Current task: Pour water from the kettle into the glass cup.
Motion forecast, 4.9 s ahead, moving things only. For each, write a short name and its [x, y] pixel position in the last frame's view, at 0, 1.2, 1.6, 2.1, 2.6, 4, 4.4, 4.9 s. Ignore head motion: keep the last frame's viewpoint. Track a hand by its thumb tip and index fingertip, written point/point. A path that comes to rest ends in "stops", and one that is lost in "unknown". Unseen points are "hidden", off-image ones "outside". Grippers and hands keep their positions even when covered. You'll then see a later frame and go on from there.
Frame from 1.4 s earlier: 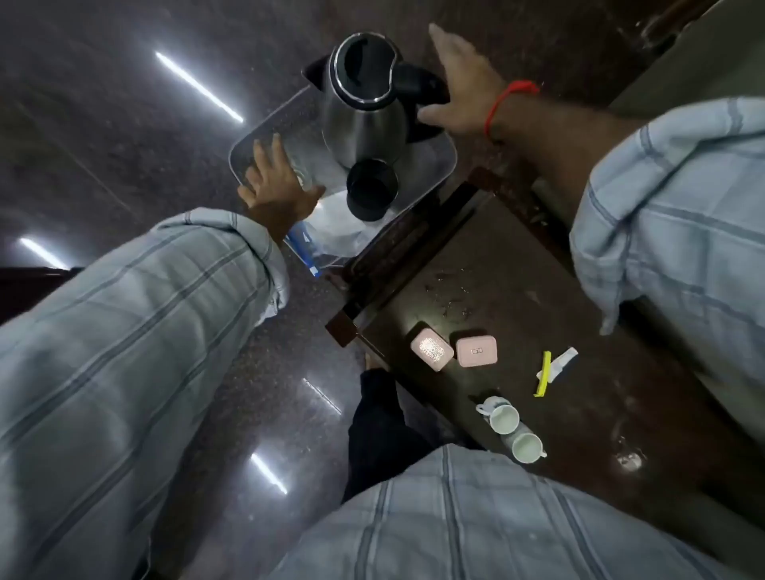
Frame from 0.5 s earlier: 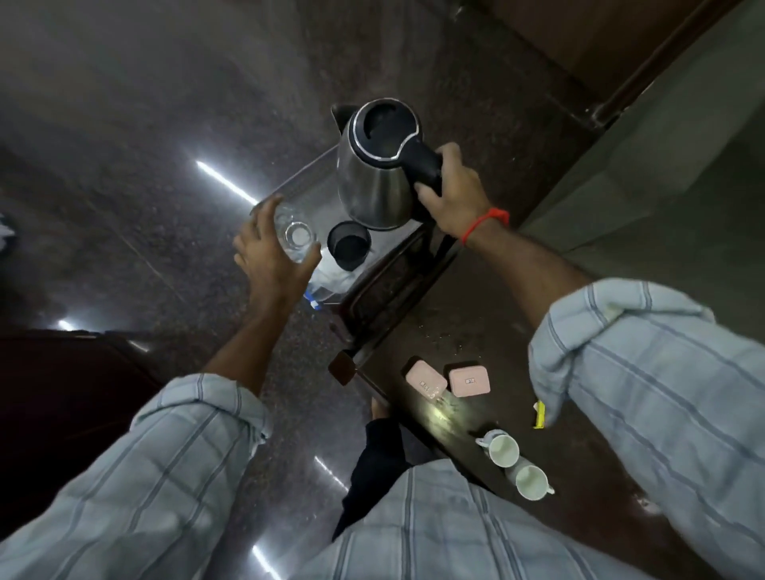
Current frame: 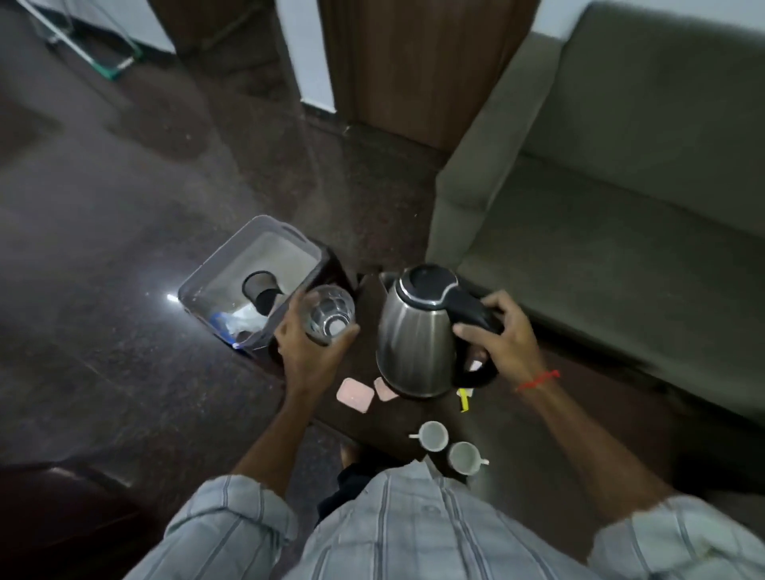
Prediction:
steel electric kettle: [424, 332] [759, 487] outside outside outside outside outside outside
clear drinking glass: [329, 315] [565, 375] [593, 390] [599, 412] [593, 414] [570, 418] stops
left hand: [357, 331]/[312, 293] [573, 412]/[573, 340] [608, 436]/[602, 354] [616, 453]/[611, 371] [610, 456]/[606, 375] [577, 463]/[570, 384] stops
right hand: [454, 330]/[479, 319] outside outside outside outside outside outside outside

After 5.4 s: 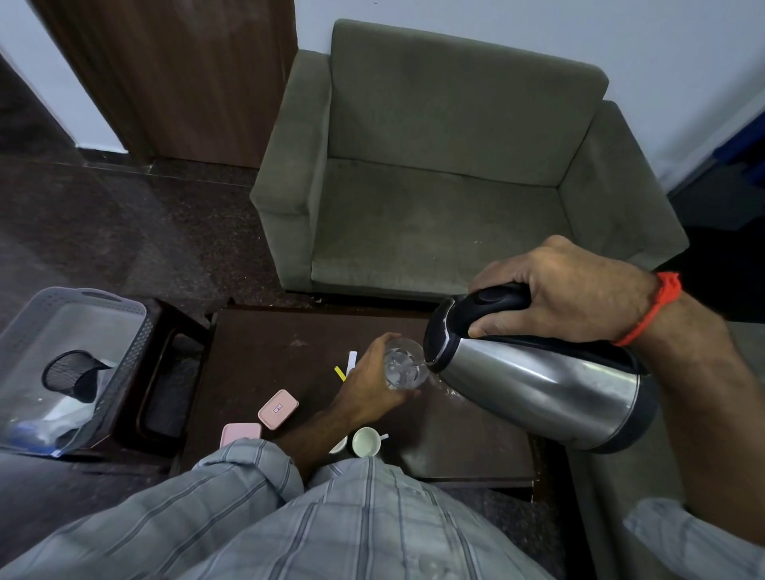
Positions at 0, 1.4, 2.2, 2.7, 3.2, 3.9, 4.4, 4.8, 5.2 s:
steel electric kettle: [538, 374] [542, 377] [542, 375] [545, 372] [529, 368] [461, 354] [410, 332] [396, 331] [392, 330]
clear drinking glass: [405, 365] [404, 370] [405, 370] [407, 370] [402, 364] [380, 354] [323, 334] [308, 344] [308, 345]
left hand: [423, 395]/[399, 337] [418, 403]/[398, 345] [418, 404]/[399, 344] [419, 402]/[399, 344] [416, 393]/[396, 337] [393, 374]/[376, 332] [335, 348]/[317, 322] [320, 354]/[306, 343] [319, 355]/[303, 334]
right hand: [465, 324]/[472, 309] [467, 328]/[471, 311] [466, 326]/[469, 311] [467, 321]/[476, 307] [479, 324]/[472, 304] [490, 339]/[490, 324] [426, 348]/[435, 331] [408, 352]/[420, 338] [400, 358]/[415, 344]

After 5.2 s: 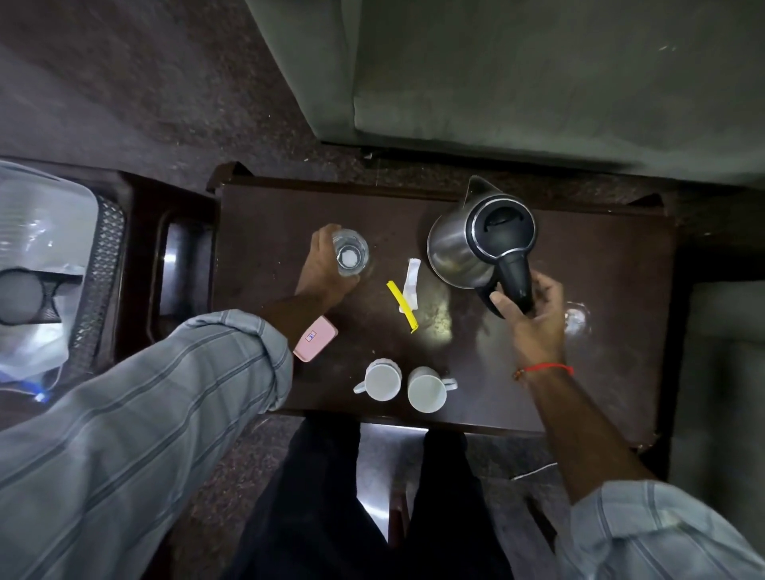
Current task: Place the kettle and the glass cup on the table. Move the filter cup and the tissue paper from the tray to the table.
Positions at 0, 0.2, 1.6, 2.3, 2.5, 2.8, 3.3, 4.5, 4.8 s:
black mesh filter cup: [26, 297] [26, 297] [19, 300] [71, 257] [184, 265] [297, 283] [372, 306] [595, 316] [601, 293]
clear zip bag with blue seal: [32, 356] [32, 356] [32, 356] [32, 356] [32, 356] [49, 325] [22, 284] [492, 368] [502, 398]
white tissue paper: [35, 350] [35, 350] [35, 350] [35, 350] [35, 350] [51, 319] [40, 267] [506, 357] [513, 385]
left hand: [363, 275]/[340, 239] [367, 295]/[335, 228] [7, 308]/[4, 312] [18, 268]/[34, 246] [6, 317]/outside [38, 371]/[5, 371] [15, 302]/[26, 262] [457, 357]/[488, 357] [472, 384]/[497, 387]
right hand: [495, 299]/[525, 277] [479, 301]/[525, 271] [130, 352]/[105, 326] [137, 248]/[131, 225] [228, 262]/[210, 260] [336, 289]/[322, 302] [401, 316]/[399, 329] [599, 335]/[611, 329] [604, 315]/[612, 304]

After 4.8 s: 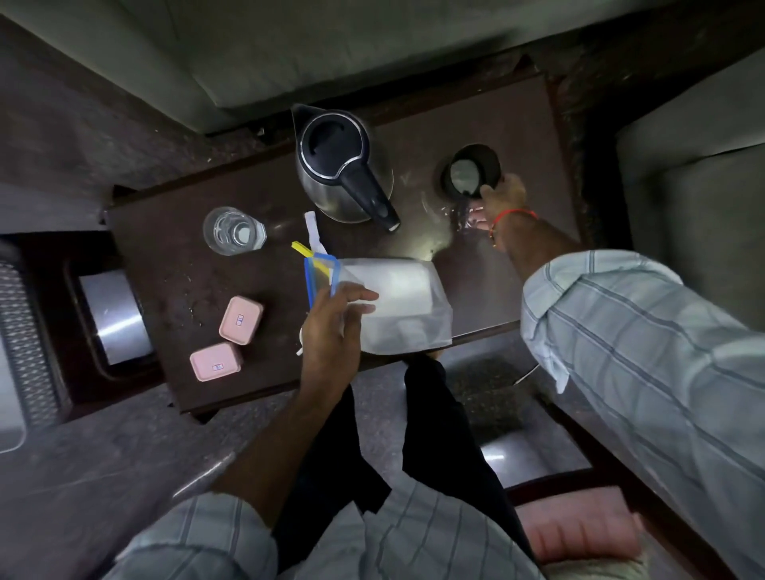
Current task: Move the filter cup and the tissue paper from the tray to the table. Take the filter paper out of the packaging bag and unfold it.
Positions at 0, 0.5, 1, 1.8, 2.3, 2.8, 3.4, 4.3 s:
clear zip bag with blue seal: [382, 305] [372, 276] [313, 318] [53, 377] [68, 559] outside [263, 372] [460, 308]
white tissue paper: [390, 289] [383, 255] [317, 266] [122, 268] [115, 297] [140, 357] [496, 192] [535, 282]
left hand: [354, 304]/[372, 297] [331, 289]/[354, 274] [125, 284]/[112, 253] [138, 254]/[121, 248] [48, 273]/[68, 276] [125, 371]/[71, 277] [241, 309]/[210, 268] [416, 268]/[400, 254]
right hand: [491, 195]/[494, 181] [435, 245]/[447, 247] [412, 273]/[414, 252] [138, 348]/[134, 242] [158, 297]/[194, 293] [209, 291]/[188, 322] [638, 176]/[611, 175] [579, 288]/[583, 284]

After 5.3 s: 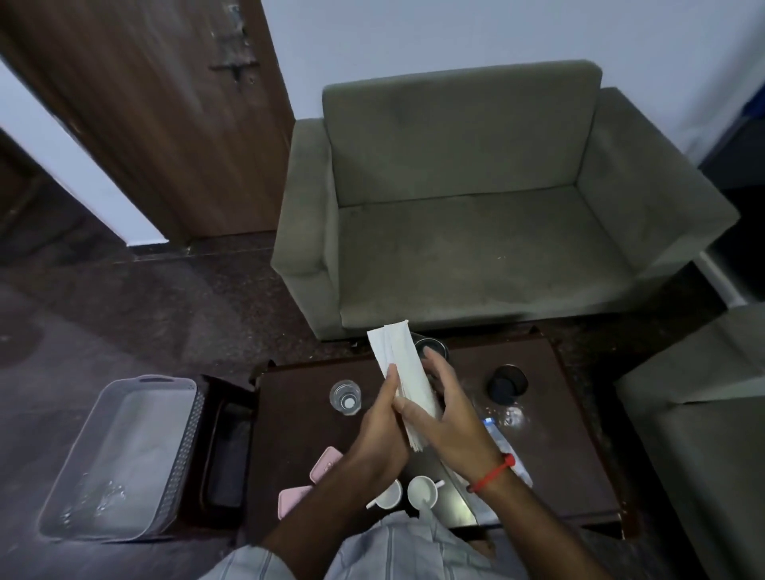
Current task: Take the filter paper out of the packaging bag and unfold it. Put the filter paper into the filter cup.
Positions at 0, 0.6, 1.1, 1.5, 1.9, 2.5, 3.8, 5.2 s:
white tissue paper: [403, 377] [406, 375] [426, 369] [425, 380] [434, 388] [438, 398] [533, 403] hidden
left hand: [398, 368]/[424, 372] [404, 345]/[424, 353] [399, 350]/[426, 359] [387, 353]/[399, 368] [411, 379]/[411, 363] [418, 403]/[411, 384] [474, 393]/[460, 370] [472, 442]/[475, 439]
right hand: [395, 401]/[419, 349] [428, 376]/[423, 347] [440, 378]/[436, 350] [441, 388]/[439, 371] [450, 390]/[446, 377] [458, 394]/[457, 377] [566, 402]/[562, 389] unknown

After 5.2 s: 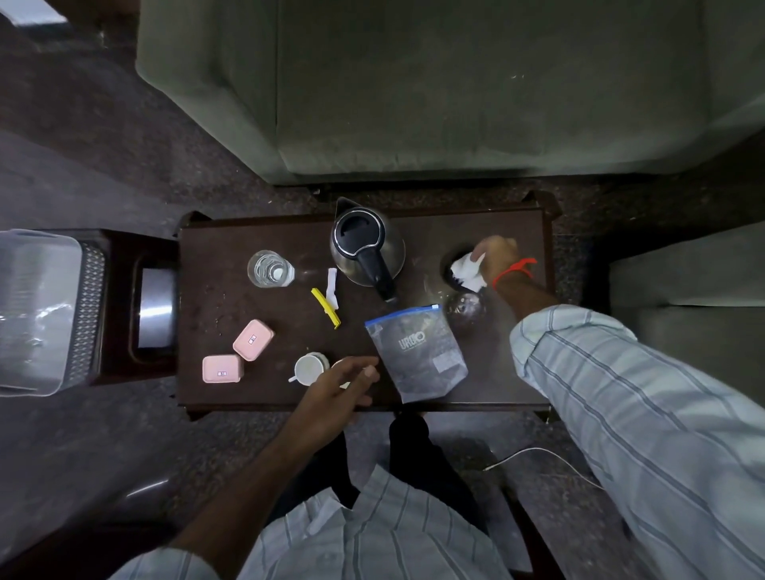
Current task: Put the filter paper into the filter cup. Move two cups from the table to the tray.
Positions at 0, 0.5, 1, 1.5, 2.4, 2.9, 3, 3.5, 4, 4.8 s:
small white mug: [310, 368] [310, 368] [310, 368] [310, 368] [308, 367] [256, 356] [220, 354] outside outside outside
small white mug: [344, 373] [344, 373] [344, 373] [344, 373] [341, 372] [302, 362] [272, 350] [16, 344] [21, 361] outside
left hand: [368, 368]/[378, 361] [365, 367]/[377, 360] [375, 349]/[383, 341] [339, 367]/[334, 334] [311, 394]/[314, 352] [273, 371]/[257, 345] [241, 367]/[220, 340] [8, 368]/outside [24, 350]/outside [76, 348]/[60, 325]

